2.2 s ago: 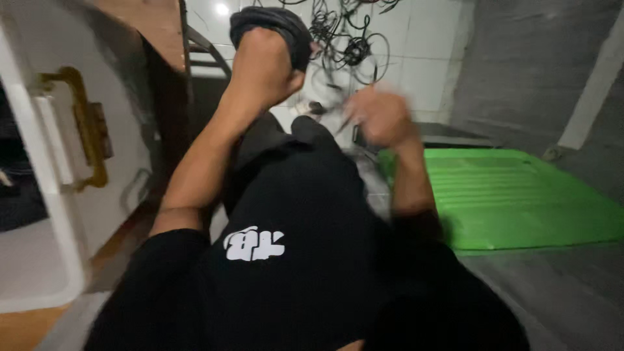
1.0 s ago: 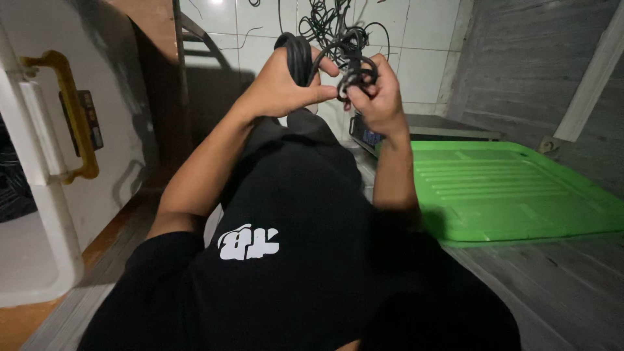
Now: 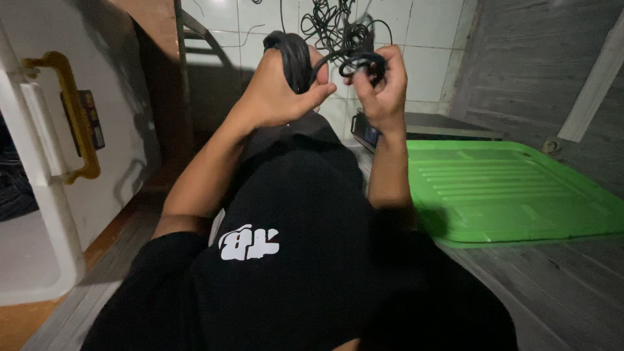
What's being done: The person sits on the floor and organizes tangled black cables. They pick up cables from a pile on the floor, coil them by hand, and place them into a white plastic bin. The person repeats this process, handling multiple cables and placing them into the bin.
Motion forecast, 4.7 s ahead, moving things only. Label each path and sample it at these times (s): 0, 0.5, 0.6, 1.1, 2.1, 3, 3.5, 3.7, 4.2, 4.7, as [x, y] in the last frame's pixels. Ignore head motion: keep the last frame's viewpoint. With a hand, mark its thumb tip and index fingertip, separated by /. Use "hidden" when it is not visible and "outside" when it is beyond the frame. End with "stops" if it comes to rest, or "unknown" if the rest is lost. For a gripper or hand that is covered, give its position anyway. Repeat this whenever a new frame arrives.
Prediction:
black microphone cable: [294, 59] [295, 53] [282, 43] [270, 28] [267, 31] [271, 47] [283, 39] [290, 32] [345, 46] [338, 162]
left hand: [332, 88]/[319, 84] [330, 79]/[316, 76] [323, 66]/[310, 64] [313, 39]/[300, 35] [298, 43]/[284, 36] [311, 70]/[297, 65] [314, 50]/[301, 44] [319, 38]/[307, 29] [355, 80]/[355, 69] [318, 184]/[316, 181]
right hand: [358, 74]/[371, 62] [364, 71]/[365, 62] [363, 72]/[364, 67] [366, 68]/[355, 71] [341, 118]/[329, 103] [329, 80]/[324, 65] [330, 114]/[336, 99] [346, 104]/[339, 90] [369, 107]/[371, 121] [401, 47]/[396, 61]

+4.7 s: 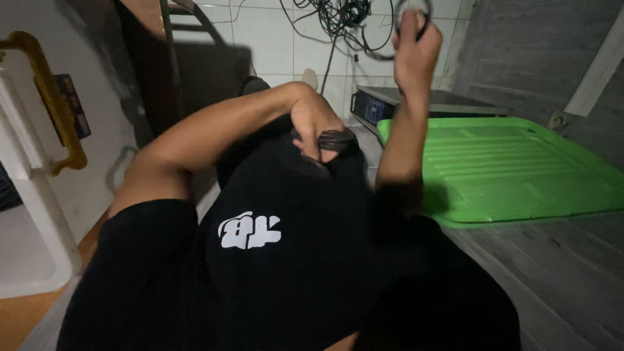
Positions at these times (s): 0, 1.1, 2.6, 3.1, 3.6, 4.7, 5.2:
black microphone cable: [334, 141] [278, 113] outside [313, 107] outside [251, 44] [270, 92]
left hand: [314, 164]/[313, 161] [278, 147]/[272, 145] outside/[258, 6] [315, 148]/[311, 136] [244, 3]/outside [251, 84]/[231, 79] [274, 114]/[260, 117]
right hand: [400, 16]/[394, 32] outside/[423, 27] [318, 101]/[337, 114] [328, 39]/[329, 58] [371, 66]/[375, 71] [412, 33]/[351, 34] outside

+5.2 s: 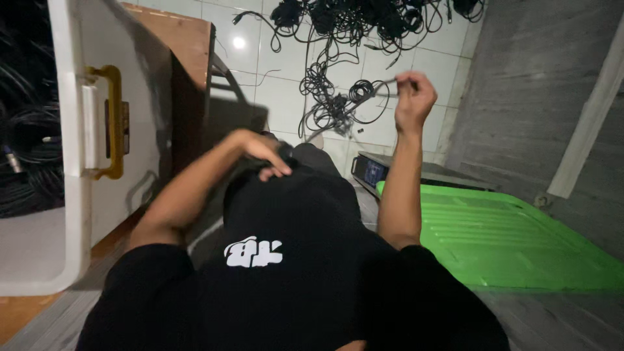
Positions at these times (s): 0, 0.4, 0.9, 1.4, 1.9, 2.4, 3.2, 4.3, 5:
black microphone cable: [286, 154] [280, 65] [347, 155] [243, 30] [298, 75] [291, 57] [331, 140] [328, 146] [190, 70]
left hand: [286, 172]/[274, 174] [319, 98]/[318, 94] [346, 190]/[339, 186] [270, 70]/[251, 64] [316, 98]/[319, 99] [329, 81]/[314, 85] [331, 163]/[325, 170] [341, 170]/[340, 179] [201, 118]/[218, 127]
right hand: [400, 76]/[399, 80] [324, 103]/[320, 109] [349, 97]/[343, 106] [379, 128]/[378, 135] [317, 126]/[315, 123] [329, 131]/[332, 136] [321, 114]/[322, 115] [297, 142]/[292, 125] [371, 144]/[374, 132]

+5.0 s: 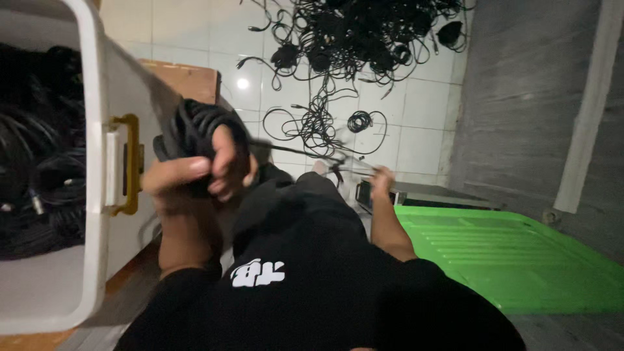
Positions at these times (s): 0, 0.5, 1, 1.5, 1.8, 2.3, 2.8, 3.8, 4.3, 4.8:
black microphone cable: [200, 127] [240, 141] [269, 121] [312, 173] [288, 111] [270, 89] [282, 113] [255, 92] [283, 128] [276, 120]
left hand: [205, 173]/[221, 178] [241, 173]/[253, 178] [312, 134]/[309, 137] [316, 197]/[312, 199] [287, 126]/[293, 134] [295, 111]/[283, 118] [299, 138]/[307, 140] [276, 117]/[279, 120] [309, 159]/[311, 157] [301, 143]/[299, 149]
right hand: [373, 175]/[375, 163] [347, 179]/[345, 165] [324, 155]/[324, 165] [372, 119]/[371, 123] [311, 154]/[313, 145] [314, 142]/[315, 124] [326, 132]/[319, 114] [364, 130]/[356, 130] [338, 133]/[327, 119] [342, 124]/[347, 136]

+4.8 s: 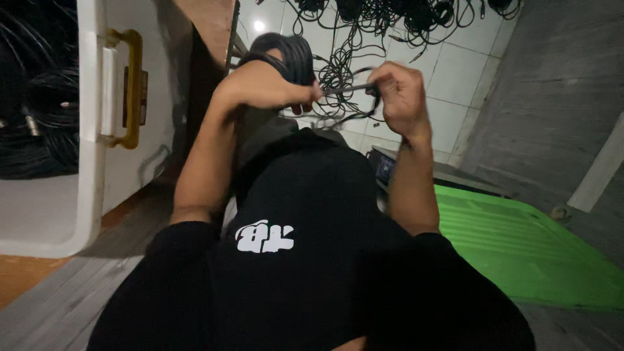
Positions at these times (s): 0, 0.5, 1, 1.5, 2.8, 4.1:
black microphone cable: [291, 59] [343, 148] [268, 17] [336, 105] [347, 146] [299, 114]
left hand: [315, 92]/[311, 98] [327, 191]/[328, 194] outside [352, 123]/[346, 132] [330, 160]/[330, 170] [252, 154]/[258, 165]
right hand: [367, 77]/[368, 93] [359, 77]/[356, 85] [351, 99]/[351, 111] [390, 67]/[395, 73] [379, 71]/[371, 77] [353, 97]/[349, 97]

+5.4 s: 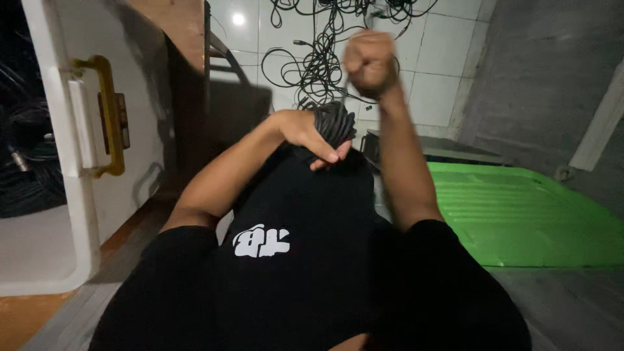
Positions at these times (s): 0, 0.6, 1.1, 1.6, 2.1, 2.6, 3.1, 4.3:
black microphone cable: [333, 123] [289, 70] [289, 62] [280, 47] [334, 113] [293, 61] [301, 71] [296, 64]
left hand: [333, 161]/[331, 159] [270, 112]/[279, 122] [311, 87]/[298, 86] [311, 77]/[313, 79] [336, 147]/[340, 146] [322, 92]/[316, 92] [308, 92]/[322, 98] [276, 22]/[303, 46]
right hand: [346, 52]/[361, 64] [313, 86]/[308, 77] [341, 91]/[355, 103] [300, 128]/[300, 132] [337, 49]/[342, 72] [349, 95]/[361, 112] [308, 83]/[307, 95] [315, 98]/[305, 100]

